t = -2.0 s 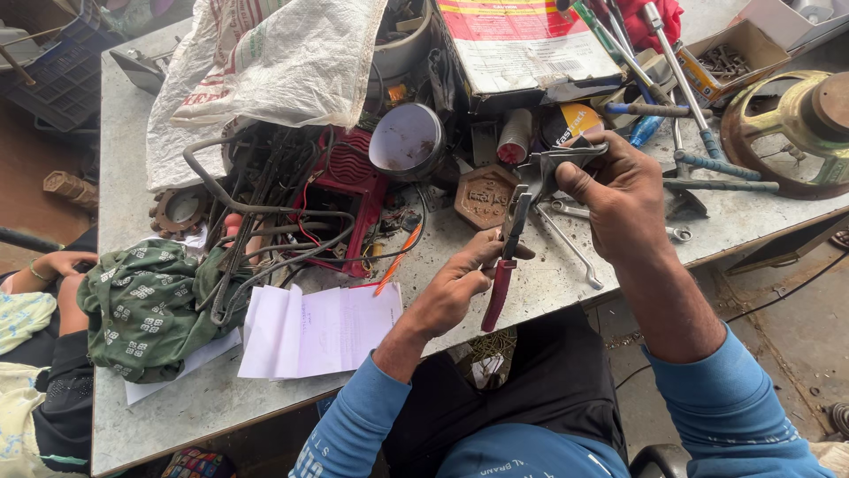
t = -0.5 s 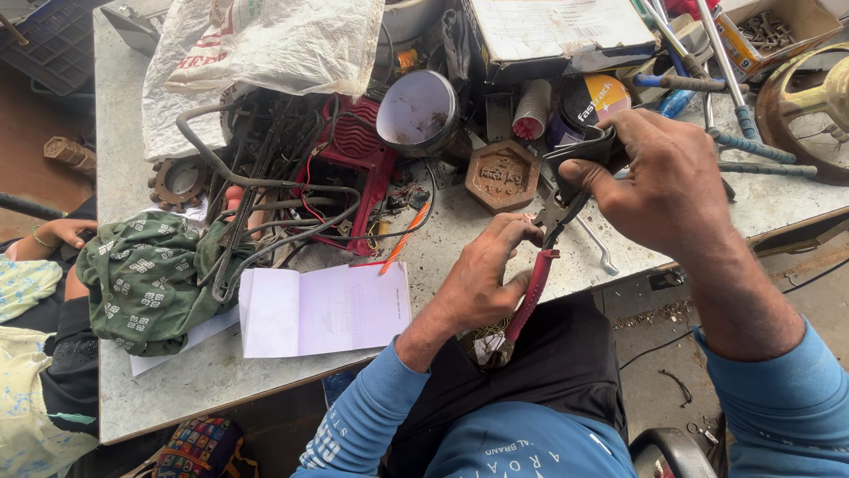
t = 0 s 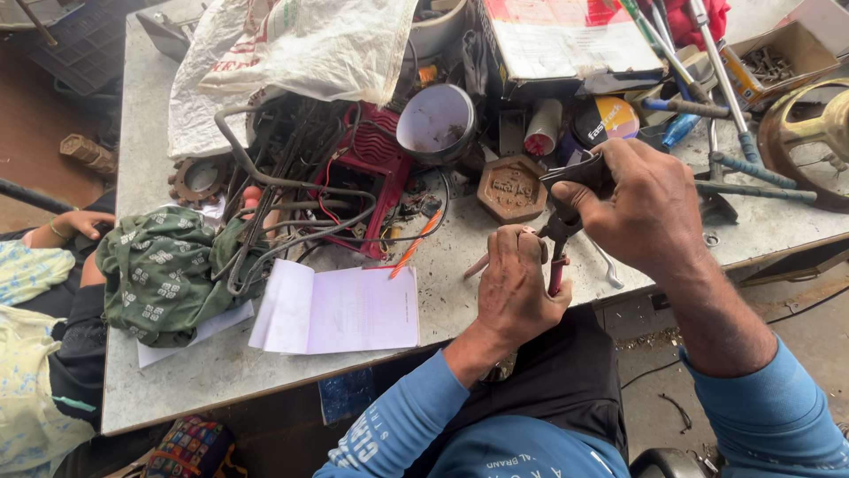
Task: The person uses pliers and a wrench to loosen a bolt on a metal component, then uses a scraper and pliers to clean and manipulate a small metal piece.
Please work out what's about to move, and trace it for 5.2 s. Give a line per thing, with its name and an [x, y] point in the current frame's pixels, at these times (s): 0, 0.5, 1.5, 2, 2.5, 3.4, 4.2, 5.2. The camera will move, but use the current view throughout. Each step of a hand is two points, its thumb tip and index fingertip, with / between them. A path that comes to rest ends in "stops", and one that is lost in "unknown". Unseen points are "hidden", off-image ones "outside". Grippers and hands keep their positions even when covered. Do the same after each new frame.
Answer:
red-handled pliers: [553, 256] [531, 245] [517, 241] [512, 241] [516, 240] [506, 255] [515, 340] [495, 361]
grey square piece with bolt: [573, 183] [575, 165] [555, 172] [546, 174] [554, 173] [525, 164] [541, 273] [521, 290]
left hand: [564, 276]/[541, 239] [534, 280]/[521, 236] [515, 268]/[504, 229] [512, 255]/[501, 241] [541, 260]/[500, 226] [553, 275]/[525, 270] [551, 369]/[525, 351] [528, 405]/[506, 374]
right hand: [556, 190]/[594, 182] [579, 162]/[589, 154] [558, 171]/[571, 167] [542, 169]/[575, 173] [552, 177]/[573, 176] [493, 367]/[516, 299] [478, 416]/[470, 390] [479, 419]/[474, 399]

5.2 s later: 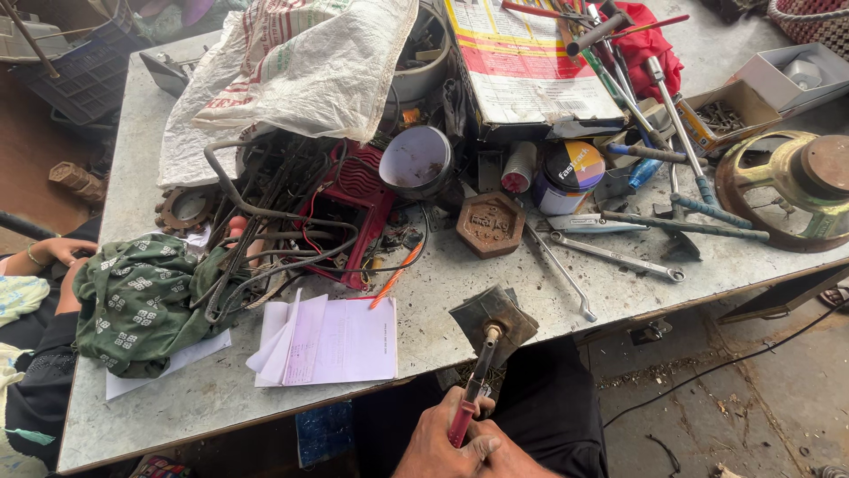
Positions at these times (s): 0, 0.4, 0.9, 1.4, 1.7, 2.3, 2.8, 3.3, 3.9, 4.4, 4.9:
red-handled pliers: [471, 394] [454, 412] [440, 381] [433, 379] [436, 383] [437, 386] [444, 380] stops
grey square piece with bolt: [495, 323] [476, 348] [451, 312] [449, 315] [455, 320] [456, 324] [462, 318] [458, 315] [460, 314] [464, 316] [468, 316]
silver ring wrench: [560, 268] [560, 268] [560, 268] [528, 253] [544, 262] [537, 298] [497, 346] [482, 348] [489, 351] [503, 347] [498, 346]
left hand: [503, 438]/[482, 408] [463, 448]/[448, 419] [451, 425]/[434, 423] [461, 434]/[433, 414] [456, 434]/[430, 432] [444, 433]/[430, 429] [446, 430]/[427, 419] [448, 426]/[424, 412] [437, 431]/[419, 413] [429, 438]/[416, 415] [428, 438]/[418, 415]
right hand: [458, 460]/[453, 439] [508, 477]/[493, 469] [541, 291]/[554, 271] [548, 285]/[551, 269] [563, 301]/[567, 286] [575, 338]/[564, 307] [544, 397]/[527, 359] [524, 402]/[508, 361] [527, 408]/[512, 364] [552, 406]/[525, 360] [538, 395]/[517, 354]

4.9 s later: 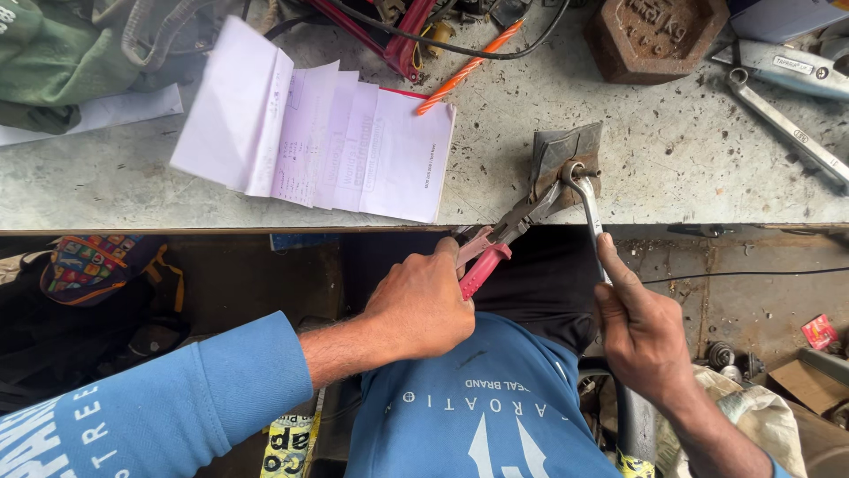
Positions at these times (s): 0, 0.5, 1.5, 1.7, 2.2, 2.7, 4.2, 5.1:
red-handled pliers: [497, 240] [497, 245] [488, 239] [485, 233] [615, 310] [502, 300] [552, 186] [573, 208]
grey square piece with bolt: [566, 167] [568, 172] [564, 169] [563, 162] [583, 206] [602, 249] [745, 132] [743, 151]
silver ring wrench: [594, 228] [609, 224] [611, 213] [599, 208] [597, 245] [595, 276] [726, 195] [771, 182]
left hand: [456, 305]/[444, 267] [445, 305]/[439, 273] [432, 296]/[431, 272] [432, 293]/[434, 260] [588, 337]/[567, 306] [453, 337]/[452, 283] [447, 218]/[469, 161] [499, 230]/[518, 190]
right hand: [602, 293]/[602, 239] [627, 284]/[618, 233] [636, 258]/[618, 214] [623, 263]/[617, 218] [573, 264]/[582, 252] [606, 290]/[572, 310] [725, 228]/[692, 204] [796, 179]/[772, 180]

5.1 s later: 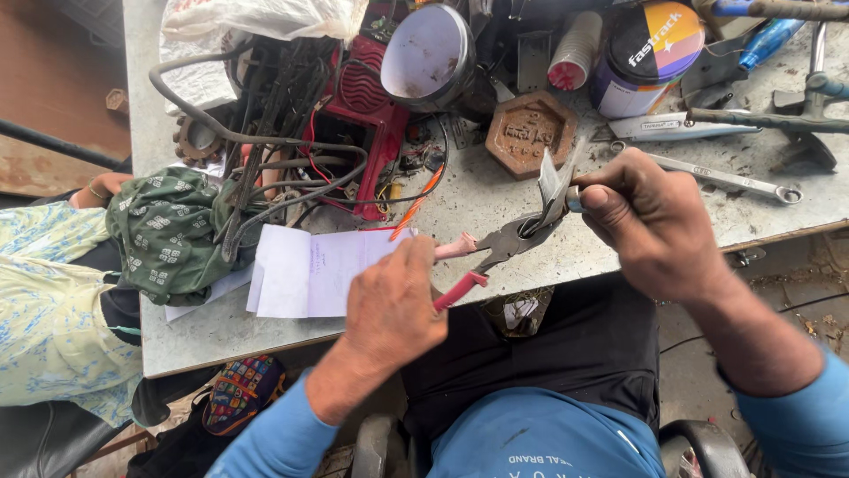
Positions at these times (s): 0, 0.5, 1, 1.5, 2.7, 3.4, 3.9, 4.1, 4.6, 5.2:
red-handled pliers: [478, 259] [472, 243] [491, 248] [478, 230] [435, 195] [461, 198] [453, 214] [443, 218] [462, 216] [485, 231]
grey square piece with bolt: [557, 187] [557, 196] [584, 156] [610, 170] [497, 245] [509, 250] [507, 237] [501, 243] [519, 261] [523, 270]
silver ring wrench: [577, 202] [588, 204] [625, 268] [605, 255] [665, 226] [589, 111] [623, 151] stops
left hand: [433, 289]/[427, 258] [411, 257]/[415, 226] [450, 307]/[479, 254] [499, 288]/[496, 224] [464, 243]/[481, 220] [498, 246]/[486, 236] [502, 254]/[493, 235] [502, 261]/[483, 246] [510, 293]/[496, 247] [515, 298]/[515, 252]
right hand: [589, 195]/[588, 199] [595, 188]/[578, 196] [615, 167]/[610, 176] [626, 177]/[603, 173] [614, 106]/[627, 96] [561, 117]/[561, 84] [510, 241]/[507, 228] [522, 233]/[509, 230] [553, 236]/[535, 240] [554, 241]/[543, 226]

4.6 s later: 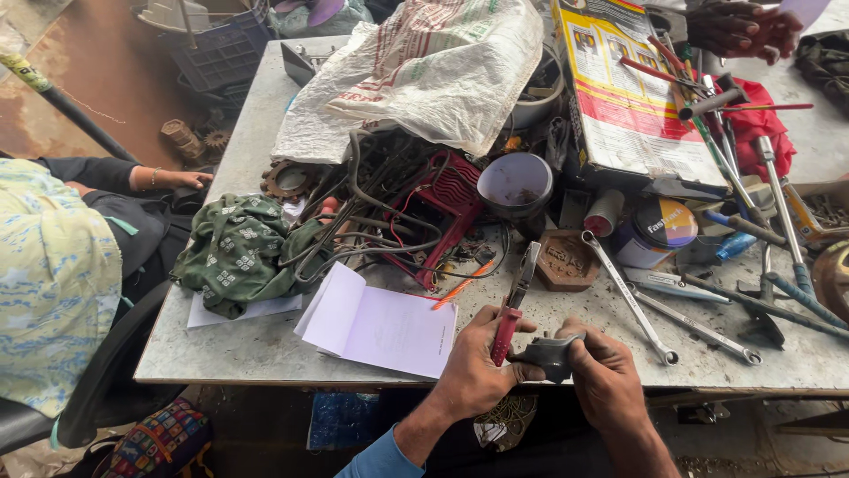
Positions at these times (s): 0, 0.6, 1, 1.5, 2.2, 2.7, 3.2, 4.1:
red-handled pliers: [513, 305] [535, 321] [519, 292] [523, 298] [498, 287] [505, 290] [502, 296] [533, 313]
grey square piece with bolt: [549, 356] [556, 362] [547, 331] [541, 327] [542, 331] [560, 327] [567, 328] [599, 294]
left hand: [546, 378]/[535, 338] [556, 381]/[554, 345] [544, 340]/[543, 310] [538, 347]/[539, 321] [547, 349]/[528, 292] [544, 337]/[544, 309] [541, 336]/[553, 314] [554, 358]/[548, 328]
right hand: [577, 342]/[560, 343] [582, 345]/[570, 332] [538, 366]/[563, 303] [547, 352]/[544, 310] [553, 342]/[549, 311] [547, 352]/[568, 314] [586, 351]/[574, 300] [603, 292]/[614, 278]

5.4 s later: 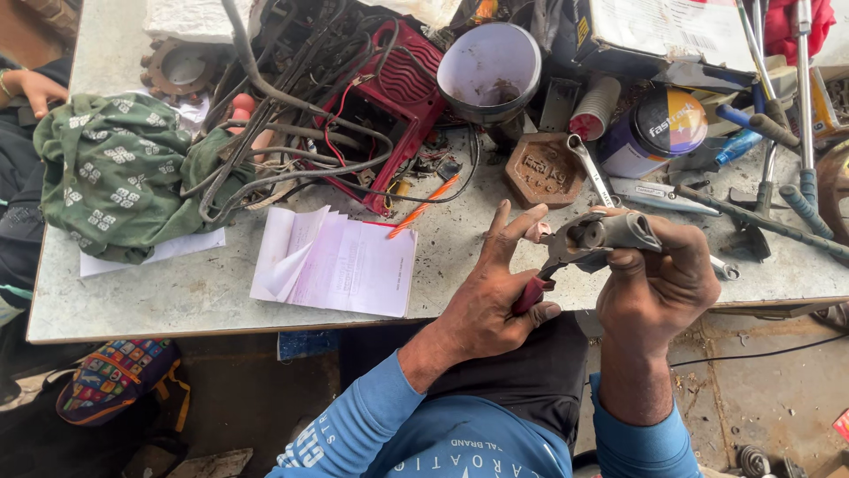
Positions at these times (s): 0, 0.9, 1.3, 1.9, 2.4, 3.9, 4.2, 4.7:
red-handled pliers: [548, 260] [539, 242] [537, 240] [537, 234] [536, 230] [525, 239] [520, 237] [513, 234]
grey square piece with bolt: [613, 236] [602, 203] [604, 200] [605, 193] [596, 190] [568, 222] [563, 221] [543, 215]
left hand: [560, 316]/[537, 301] [518, 287]/[547, 244] [514, 276]/[540, 223] [515, 263]/[535, 222] [530, 248]/[526, 221] [529, 249]/[523, 203] [518, 251]/[514, 202] [517, 237]/[519, 194]
right hand: [620, 241]/[630, 235] [588, 206]/[614, 196] [587, 205]/[617, 195] [589, 197]/[613, 192] [580, 197]/[611, 187] [560, 221]/[584, 223] [544, 230]/[582, 218] [655, 204]/[681, 186]

